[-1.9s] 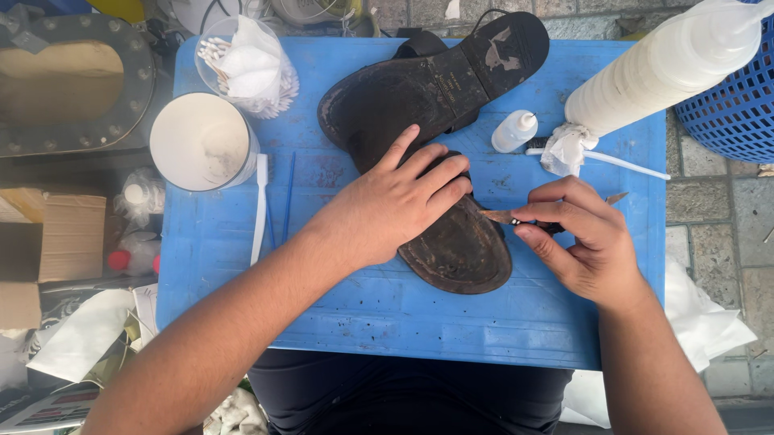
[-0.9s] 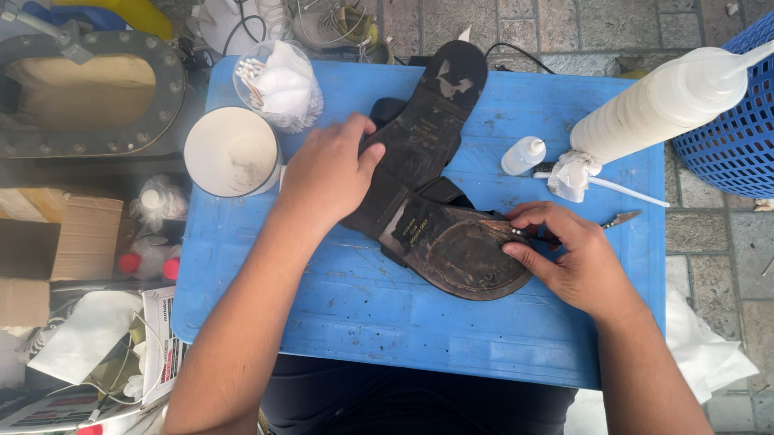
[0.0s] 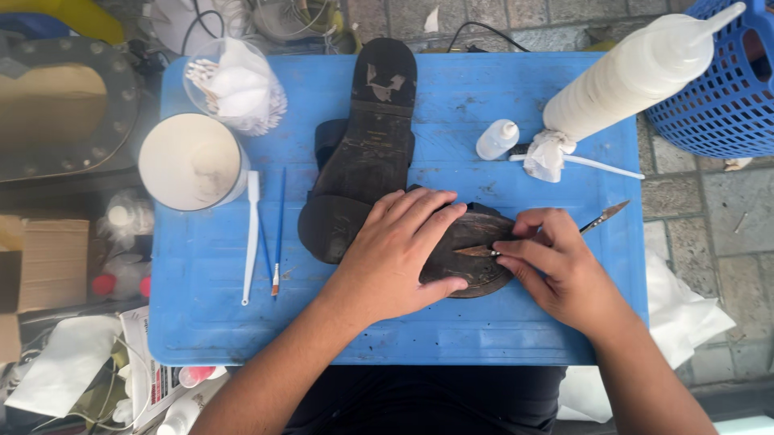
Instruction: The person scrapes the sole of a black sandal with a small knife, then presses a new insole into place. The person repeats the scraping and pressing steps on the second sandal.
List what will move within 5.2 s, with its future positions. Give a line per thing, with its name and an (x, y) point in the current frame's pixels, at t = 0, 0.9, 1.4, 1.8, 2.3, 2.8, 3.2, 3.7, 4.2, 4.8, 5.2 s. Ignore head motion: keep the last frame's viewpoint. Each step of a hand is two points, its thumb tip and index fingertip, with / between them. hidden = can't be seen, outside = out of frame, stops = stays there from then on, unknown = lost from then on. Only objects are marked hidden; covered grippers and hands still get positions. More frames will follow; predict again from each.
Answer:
small double-ended knife: (544, 239) (546, 251) (543, 250) (535, 258) (540, 255) (537, 251) stops
left hand: (463, 285)/(458, 207) (489, 272)/(465, 206) (490, 278)/(466, 204) (477, 285)/(468, 200) (480, 271)/(467, 202) (484, 277)/(469, 202) (484, 276)/(468, 205) (484, 281)/(469, 204) (466, 274)/(467, 208) (483, 285)/(467, 213) (481, 270)/(468, 210)
right hand: (502, 266)/(498, 249) (496, 267)/(500, 260) (493, 272)/(499, 262) (488, 278)/(491, 270) (486, 263)/(490, 262) (486, 261)/(492, 258) (486, 259)/(492, 257) (485, 265)/(496, 261) (484, 272)/(498, 268) (484, 274)/(499, 268) (487, 266)/(498, 262)

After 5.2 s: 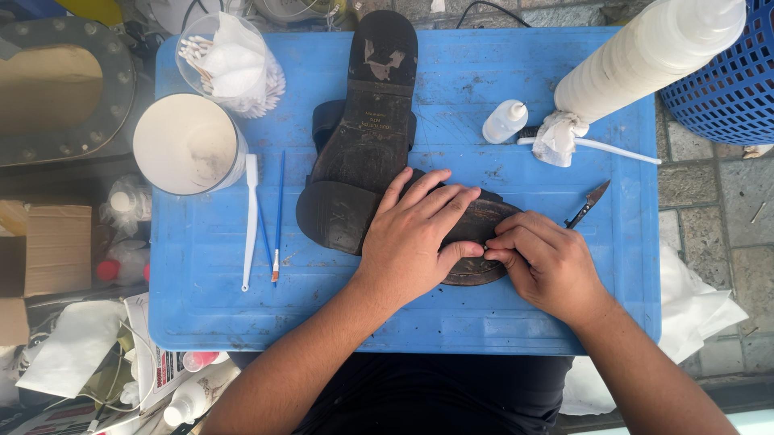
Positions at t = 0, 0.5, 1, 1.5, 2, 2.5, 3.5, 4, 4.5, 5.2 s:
small double-ended knife: (538, 233) (538, 238) (534, 234) (535, 236) (533, 232) (524, 238) (531, 240) (533, 245) (525, 254) (539, 233)
left hand: (484, 254)/(471, 193) (484, 271)/(470, 195) (482, 264)/(469, 195) (481, 268)/(471, 190) (441, 221)/(465, 194) (426, 231)/(437, 197) (430, 289)/(441, 185) stops
right hand: (490, 250)/(502, 247) (484, 259)/(496, 253) (488, 250)/(494, 247) (484, 248)/(493, 246) (482, 242)/(492, 238) (475, 255)/(477, 245) (477, 224)/(478, 220) (469, 234)/(474, 228) (462, 250)/(464, 243) (474, 224)/(474, 217)

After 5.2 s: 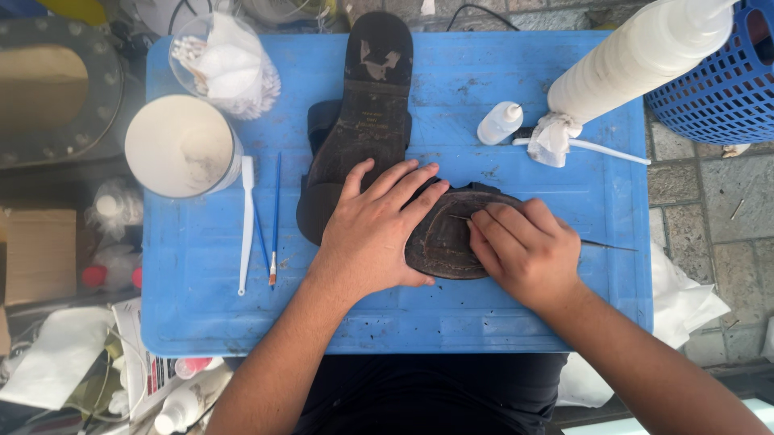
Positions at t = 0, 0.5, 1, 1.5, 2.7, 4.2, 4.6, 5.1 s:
small double-ended knife: (542, 233) (539, 244) (527, 261) (539, 248) (550, 253) (545, 252) (550, 249) (550, 247)
right hand: (476, 225)/(477, 217) (474, 237)/(472, 231) (459, 256)/(457, 247) (474, 237)/(474, 229) (486, 250)/(487, 242) (481, 254)/(480, 248) (485, 241)/(486, 232) (487, 248)/(488, 241)

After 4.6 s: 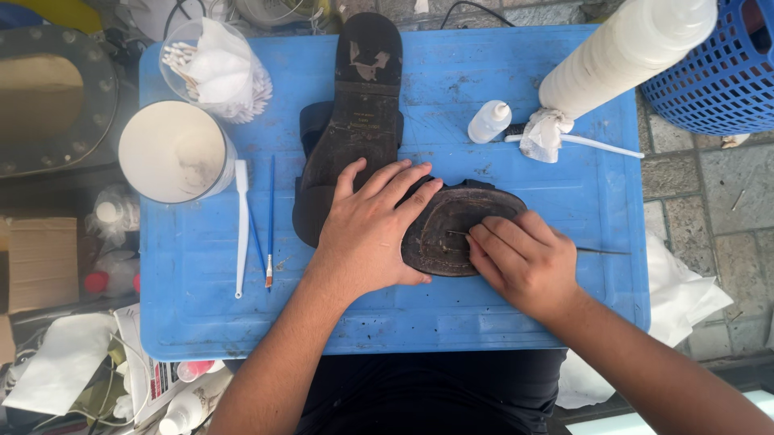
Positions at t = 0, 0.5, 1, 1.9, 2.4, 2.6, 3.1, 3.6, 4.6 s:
small double-ended knife: (537, 244) (537, 242) (603, 215) (606, 209) (578, 218) (578, 218) (578, 223) (579, 223) (571, 233)
left hand: (423, 287)/(435, 186) (423, 290)/(434, 186) (447, 294)/(452, 252) (446, 238)/(427, 230) (458, 265)/(452, 220) (464, 233)/(460, 189) (456, 269)/(459, 188) (450, 243)/(461, 183) (442, 291)/(458, 184)
right hand: (473, 239)/(474, 230) (476, 245)/(476, 239) (561, 198)/(575, 202) (549, 191)/(558, 188) (514, 223)/(521, 213) (505, 234)/(518, 223) (502, 221)/(511, 216) (503, 221)/(502, 217) (514, 237)/(494, 226)

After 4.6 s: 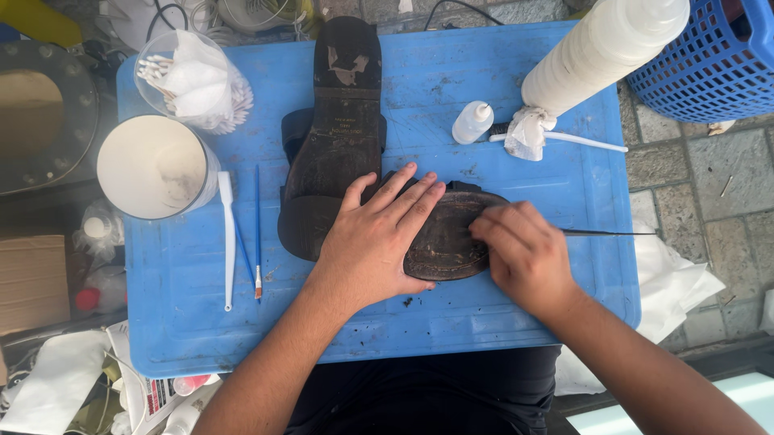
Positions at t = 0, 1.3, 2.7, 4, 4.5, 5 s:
small double-ended knife: (551, 231) (541, 246) (544, 242) (537, 250) (531, 246) (529, 235)
left hand: (429, 294)/(438, 187) (429, 295)/(435, 191) (429, 297)/(433, 191) (456, 286)/(445, 201) (470, 250)/(442, 196) (474, 244)/(443, 197)
right hand: (497, 236)/(475, 227) (468, 238)/(468, 233) (468, 237)/(465, 224) (505, 250)/(493, 234) (494, 247)/(500, 239) (494, 243)/(495, 232)

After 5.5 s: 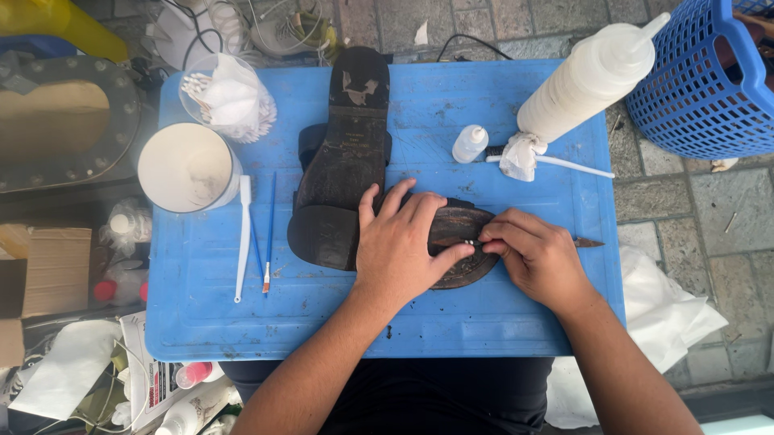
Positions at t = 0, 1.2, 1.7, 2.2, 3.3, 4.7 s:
small double-ended knife: (520, 243) (520, 238) (518, 239) (518, 237) (505, 252) (514, 256)
left hand: (470, 251)/(438, 208) (475, 251)/(437, 209) (475, 247)/(435, 206) (474, 252)/(437, 210) (436, 234)/(429, 205) (381, 294)/(420, 211)
right hand: (488, 241)/(486, 235) (487, 239)/(485, 232) (481, 238)/(484, 229) (483, 243)/(484, 234) (463, 264)/(474, 256) (493, 266)/(482, 249)

